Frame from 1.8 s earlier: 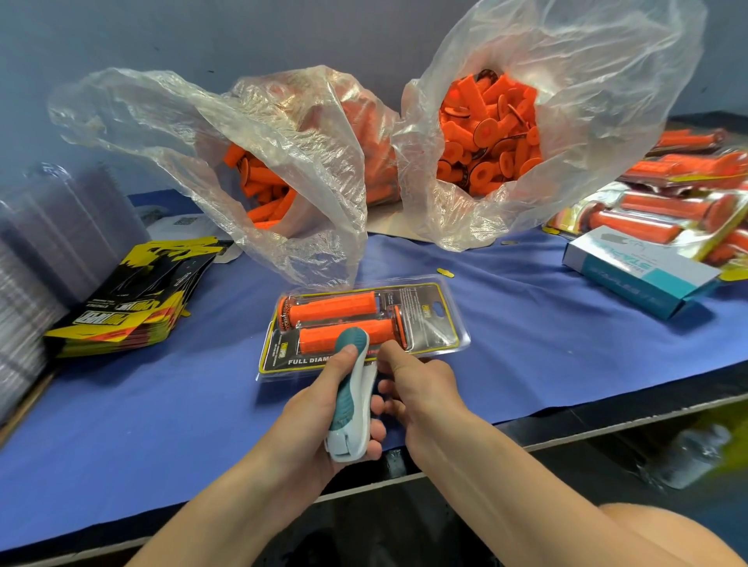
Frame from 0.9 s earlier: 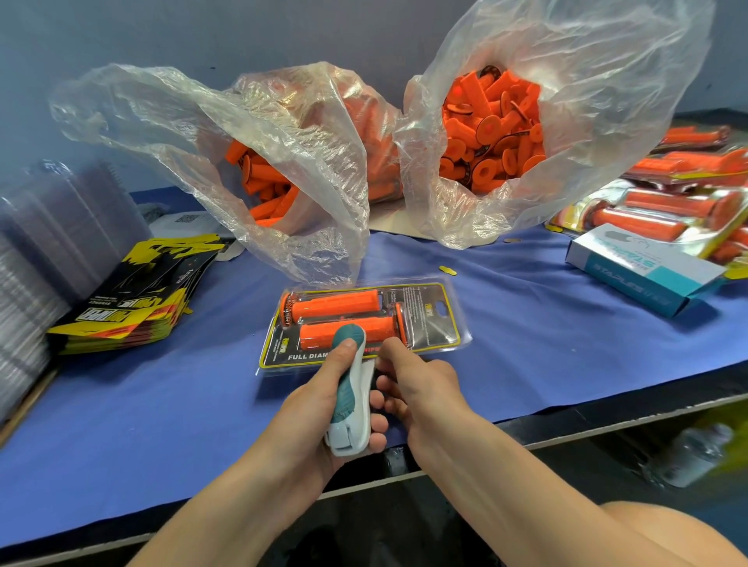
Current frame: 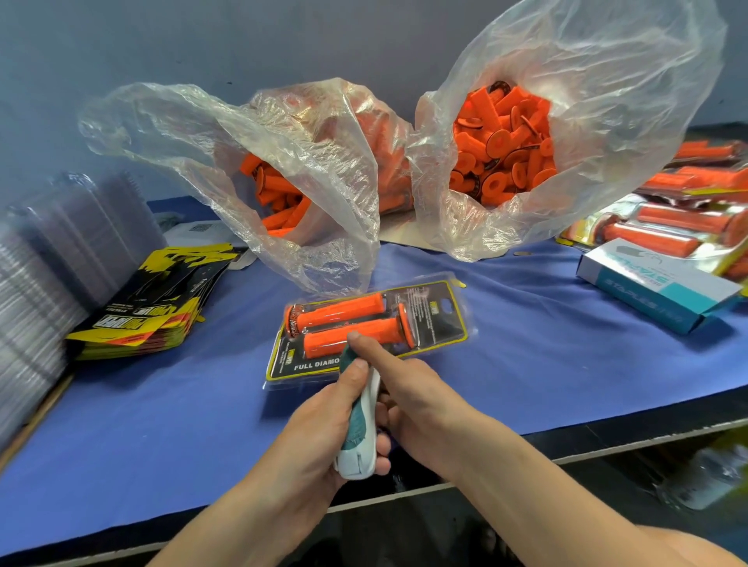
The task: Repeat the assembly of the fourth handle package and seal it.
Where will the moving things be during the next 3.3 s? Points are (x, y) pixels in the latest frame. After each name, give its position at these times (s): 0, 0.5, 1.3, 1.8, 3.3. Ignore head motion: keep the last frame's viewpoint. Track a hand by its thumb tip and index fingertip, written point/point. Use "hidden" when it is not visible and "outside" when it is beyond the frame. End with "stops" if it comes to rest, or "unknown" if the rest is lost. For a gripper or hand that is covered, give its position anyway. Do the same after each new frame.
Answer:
teal and white stapler: (359, 419) (360, 424) (188, 409) (180, 379) (180, 379)
blister package of orange grips: (367, 329) (364, 335) (373, 335) (374, 336) (308, 289)
left hand: (371, 356)/(393, 386) (367, 366)/(380, 401) (221, 372)/(192, 415) (250, 371)/(231, 321) (245, 290)/(269, 302)
right hand: (343, 338)/(346, 374) (334, 354)/(341, 395) (364, 362)/(357, 371) (369, 359)/(364, 365) (376, 323)/(359, 343)

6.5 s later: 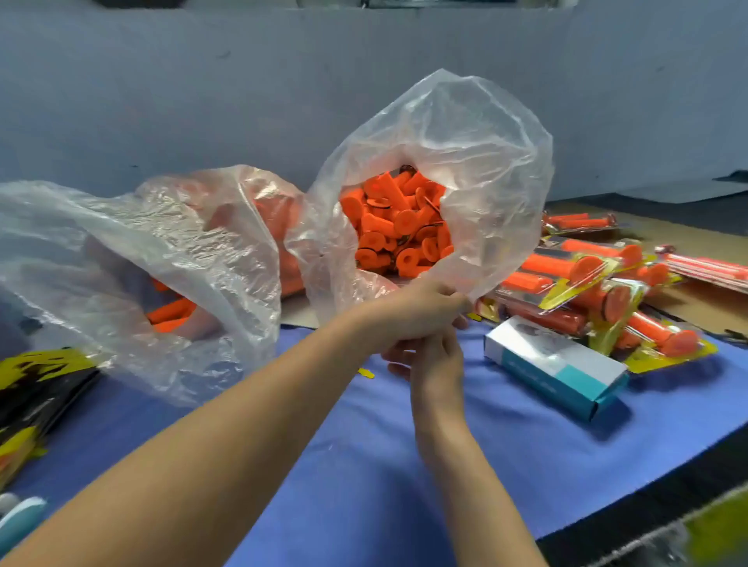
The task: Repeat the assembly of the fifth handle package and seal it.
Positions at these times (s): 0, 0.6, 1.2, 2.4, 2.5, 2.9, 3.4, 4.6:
clear plastic clamshell: hidden hidden hidden hidden hidden outside outside (301, 441)
left hand: (466, 304)/(464, 320) (129, 428)/(135, 462) outside outside outside outside unknown
right hand: (423, 318)/(402, 322) (86, 490)/(75, 517) (51, 478)/(32, 508) outside outside outside outside (389, 465)/(376, 467)

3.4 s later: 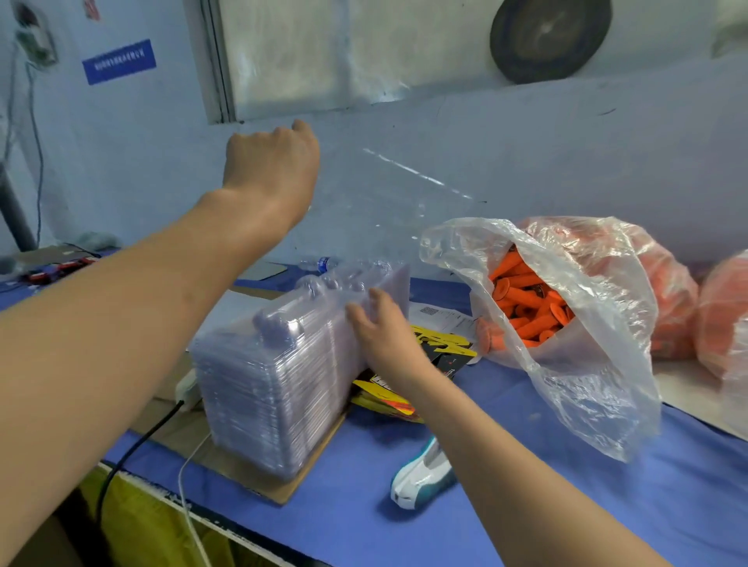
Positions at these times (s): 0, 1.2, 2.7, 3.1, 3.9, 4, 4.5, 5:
clear plastic clamshell: (351, 193) outside outside outside outside outside outside outside
left hand: (283, 167)/(281, 146) (627, 438)/(624, 443) (665, 537)/(661, 516) (589, 460)/(586, 448) (562, 527)/(559, 538) (550, 524)/(548, 521) (546, 509)/(552, 505) (553, 500)/(556, 506)
right hand: (348, 302)/(367, 285) outside (657, 552)/(639, 520) (673, 544)/(651, 513) outside/(575, 551) outside outside (622, 563)/outside

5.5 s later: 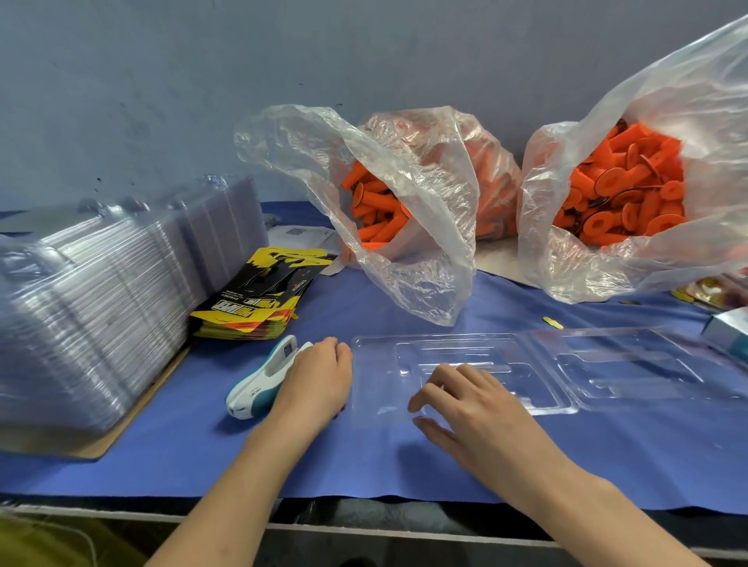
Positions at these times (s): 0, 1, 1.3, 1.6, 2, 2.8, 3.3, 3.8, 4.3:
black and yellow insert card: hidden hidden hidden (264, 282) (335, 256) (453, 320) (434, 307) (433, 297) (420, 297)
black and yellow insert card: hidden (276, 280) (277, 274) (268, 277) (345, 238) (457, 314) (426, 293) (417, 271) (328, 243)
left hand: (333, 348)/(339, 369) (284, 299)/(273, 299) (274, 296)/(268, 293) (278, 296)/(268, 301) (288, 203)/(289, 218) (375, 321)/(380, 333) (357, 290)/(334, 262) (413, 298)/(398, 246) (314, 236)/(319, 227)
right hand: (420, 426)/(417, 414) (394, 330)/(381, 318) (403, 331)/(388, 316) (413, 330)/(398, 314) (446, 264)/(455, 218) (541, 284)/(529, 302) (490, 278)/(474, 292) (452, 258)/(429, 253) (483, 259)/(461, 264)

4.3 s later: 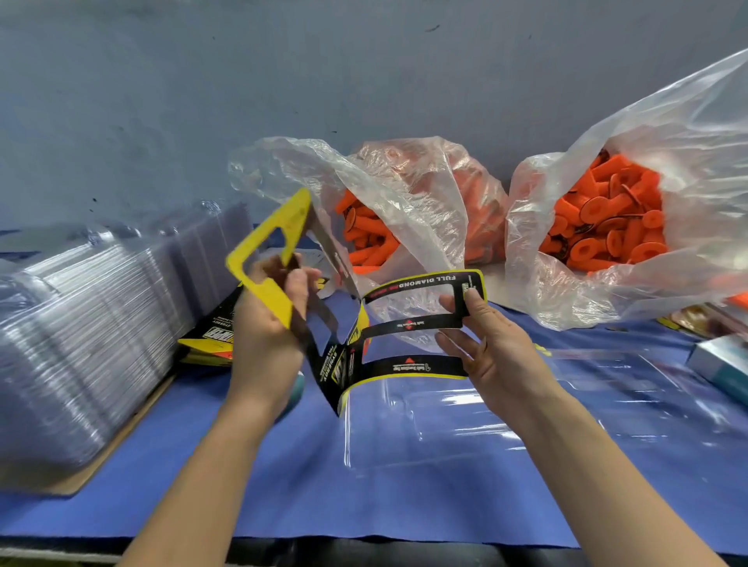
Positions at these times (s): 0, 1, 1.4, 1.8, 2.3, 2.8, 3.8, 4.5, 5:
black and yellow insert card: (407, 327) (434, 369) (437, 369) (446, 344) (438, 339) (439, 370) (446, 402) stops
black and yellow insert card: (306, 286) (255, 307) (270, 326) stops
left hand: (300, 269)/(305, 260) (248, 283)/(257, 294) (223, 262)/(215, 271) (379, 329)/(363, 306) (345, 372)/(357, 365) (339, 391)/(365, 389) (365, 413)/(371, 413) (351, 437)/(376, 430) (351, 440)/(375, 432)
right hand: (467, 290)/(447, 294) (490, 319)/(482, 325) (492, 317)/(482, 323) (521, 294)/(501, 294) (517, 352)/(512, 347) (529, 389)/(513, 390) (545, 392)/(518, 403) (534, 392)/(514, 384) (528, 398)/(509, 389)

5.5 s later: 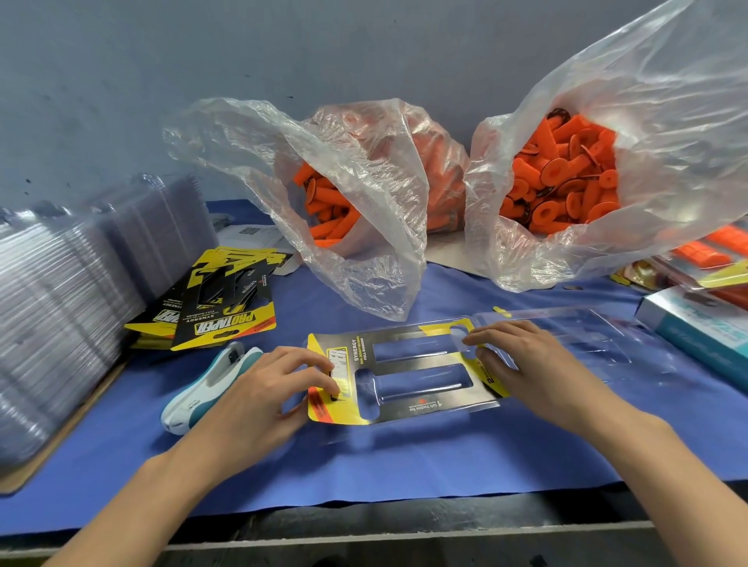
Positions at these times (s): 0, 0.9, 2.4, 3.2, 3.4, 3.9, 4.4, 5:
clear plastic clamshell: (492, 362) (492, 362) (492, 362) (493, 366) (492, 367) (490, 366) (501, 356) (501, 347)
black and yellow insert card: (403, 372) (396, 332) (395, 372) (393, 375) (393, 375) (393, 374) (398, 373) (406, 362)
left hand: (312, 403)/(336, 396) (310, 331)/(318, 338) (328, 356)/(333, 343) (319, 357)/(318, 355) (319, 357)/(317, 355) (322, 357)/(316, 350) (320, 357)/(316, 350) (333, 354)/(319, 329)
right hand: (480, 353)/(464, 344) (503, 279)/(489, 273) (478, 347)/(466, 339) (479, 345)/(466, 340) (479, 344)/(465, 338) (479, 345)/(464, 335) (403, 421)/(398, 406) (417, 389)/(403, 388)

